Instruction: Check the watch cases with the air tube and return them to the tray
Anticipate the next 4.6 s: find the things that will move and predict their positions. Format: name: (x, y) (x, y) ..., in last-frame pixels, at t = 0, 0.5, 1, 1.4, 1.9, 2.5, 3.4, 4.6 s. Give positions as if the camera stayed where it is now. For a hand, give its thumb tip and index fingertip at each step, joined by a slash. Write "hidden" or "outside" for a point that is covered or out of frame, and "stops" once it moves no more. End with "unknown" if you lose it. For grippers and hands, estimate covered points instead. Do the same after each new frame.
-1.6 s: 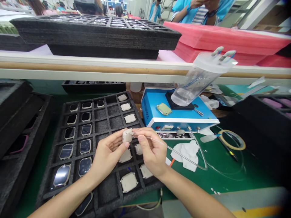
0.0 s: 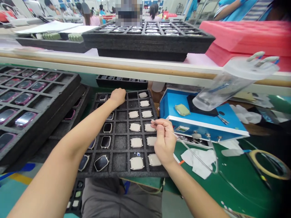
clear air tube with metal tip: (179, 138) (178, 135) (172, 131) (172, 131) (172, 131) (172, 133) (175, 134) (176, 135)
beige watch case: (121, 96) (140, 120) (138, 116) (138, 117) (138, 117) (138, 117) (141, 116) (142, 117)
left hand: (126, 98)/(124, 95) (145, 126)/(142, 115) (143, 121)/(140, 120) stops
right hand: (160, 124)/(154, 123) (157, 125)/(152, 122) (156, 125)/(152, 122) (156, 125)/(151, 122) (155, 124)/(151, 122) stops

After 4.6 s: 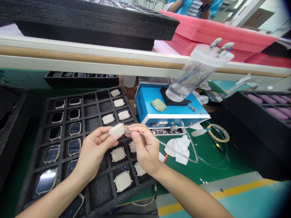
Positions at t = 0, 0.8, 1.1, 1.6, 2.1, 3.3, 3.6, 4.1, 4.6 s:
beige watch case: (117, 131) (117, 131) (117, 132) (117, 131) (105, 110) stops
beige watch case: (73, 206) (73, 206) (73, 206) (73, 206) (73, 206) (113, 140) (111, 128) (115, 132) (115, 132)
left hand: (121, 133)/(117, 130) (121, 134)/(116, 131) (121, 134)/(116, 131) (121, 133)/(116, 130) (107, 112)/(105, 112) (118, 139)/(118, 128) (117, 128)/(113, 121) (119, 133)/(117, 127) (119, 134)/(117, 127)

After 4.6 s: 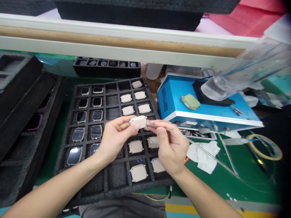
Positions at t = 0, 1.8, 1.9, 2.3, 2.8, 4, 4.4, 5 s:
clear air tube with metal tip: (188, 140) hidden hidden hidden hidden hidden hidden (177, 143)
beige watch case: (138, 122) hidden hidden hidden outside outside outside (133, 127)

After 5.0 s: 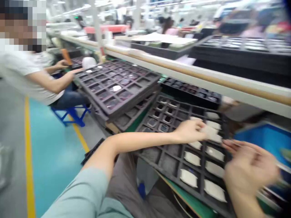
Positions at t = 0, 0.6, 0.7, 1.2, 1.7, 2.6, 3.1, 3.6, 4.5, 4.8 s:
clear air tube with metal tip: (268, 160) (282, 165) (282, 163) (282, 163) (280, 162) (285, 167) stops
beige watch case: (209, 131) (223, 132) (224, 131) (225, 131) (224, 131) (227, 131) (227, 132) (226, 132) (228, 130) (232, 130)
left hand: (208, 137)/(206, 131) (228, 137)/(222, 135) (230, 137)/(223, 135) (229, 138)/(225, 135) (228, 138)/(224, 135) (231, 137)/(222, 133) (230, 137)/(222, 133) (229, 137)/(222, 133) (237, 137)/(220, 131) (245, 137)/(220, 129)
right hand: (247, 141)/(234, 143) (239, 141)/(234, 136) (239, 141)/(235, 136) (239, 142)/(235, 136) (237, 142)/(234, 136) (240, 140)/(234, 135) (239, 140)/(235, 134) (238, 140)/(235, 134) (242, 137)/(237, 132) (243, 135)/(235, 132)

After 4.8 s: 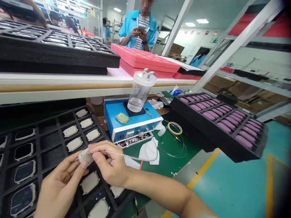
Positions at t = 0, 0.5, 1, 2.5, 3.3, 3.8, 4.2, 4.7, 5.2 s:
clear air tube with metal tip: (125, 155) (125, 156) (124, 156) (126, 157) (126, 158) (123, 162) stops
beige watch case: (86, 157) (86, 157) (87, 158) (68, 127) stops
beige watch case: outside outside outside outside (82, 160) (86, 164) stops
left hand: (93, 159)/(86, 153) (96, 159)/(88, 153) (92, 161)/(89, 153) (40, 185)/(45, 179) (75, 166)/(81, 155) (88, 171)/(86, 161) stops
right hand: (94, 154)/(88, 156) (94, 154)/(89, 155) (96, 155)/(89, 157) (100, 160)/(97, 159) (101, 159)/(96, 159) (98, 162)/(91, 162) stops

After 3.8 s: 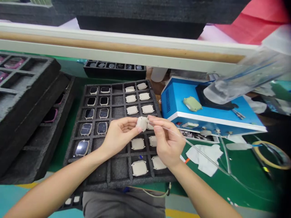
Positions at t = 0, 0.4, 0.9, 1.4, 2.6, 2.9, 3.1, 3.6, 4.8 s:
beige watch case: (142, 124) (142, 124) (142, 124) (142, 123) (142, 122) (142, 122) (142, 122) (142, 122) (119, 170)
left hand: (146, 129)/(143, 121) (146, 130)/(143, 121) (146, 130)/(143, 122) (146, 129)/(145, 121) (147, 128)/(144, 121) (146, 128)/(144, 121) (146, 128)/(144, 121) (146, 128)/(144, 121) (117, 173)/(124, 166)

